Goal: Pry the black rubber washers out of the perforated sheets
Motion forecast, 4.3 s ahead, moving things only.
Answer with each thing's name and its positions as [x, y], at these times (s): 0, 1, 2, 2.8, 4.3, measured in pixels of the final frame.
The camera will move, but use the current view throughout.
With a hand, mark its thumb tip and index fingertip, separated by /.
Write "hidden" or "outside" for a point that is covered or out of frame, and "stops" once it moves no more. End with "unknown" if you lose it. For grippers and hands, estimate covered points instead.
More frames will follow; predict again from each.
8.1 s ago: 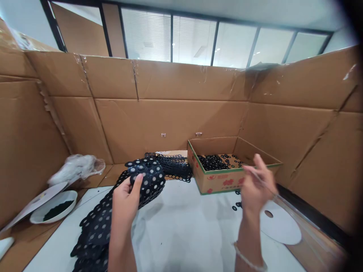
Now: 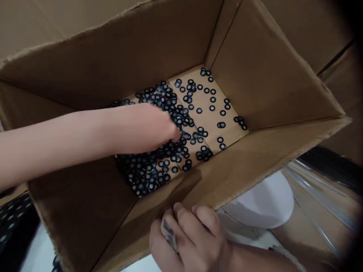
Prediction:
open cardboard box of washers: [173, 132] [173, 135] [171, 138] [169, 140] [166, 141]
metal prying tool: [169, 235] [172, 236] [176, 238] [174, 231] [167, 231]

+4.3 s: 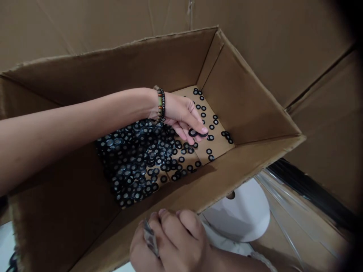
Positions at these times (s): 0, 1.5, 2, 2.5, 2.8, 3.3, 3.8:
open cardboard box of washers: [159, 147] [159, 141] [157, 140] [153, 142] [142, 148] [170, 141] [161, 147]
metal prying tool: [150, 238] [142, 235] [135, 232] [142, 229] [151, 227] [159, 236] [162, 232]
left hand: [201, 131]/[204, 139] [219, 142]/[214, 143] [224, 142]/[223, 143] [249, 138]/[242, 137] [222, 147]/[214, 140] unknown
right hand: [142, 229]/[144, 229] [135, 237]/[145, 235] [136, 235]/[143, 228] [141, 228]/[145, 228] [146, 229]/[144, 236] [151, 234]/[141, 231] [142, 236]/[146, 226]

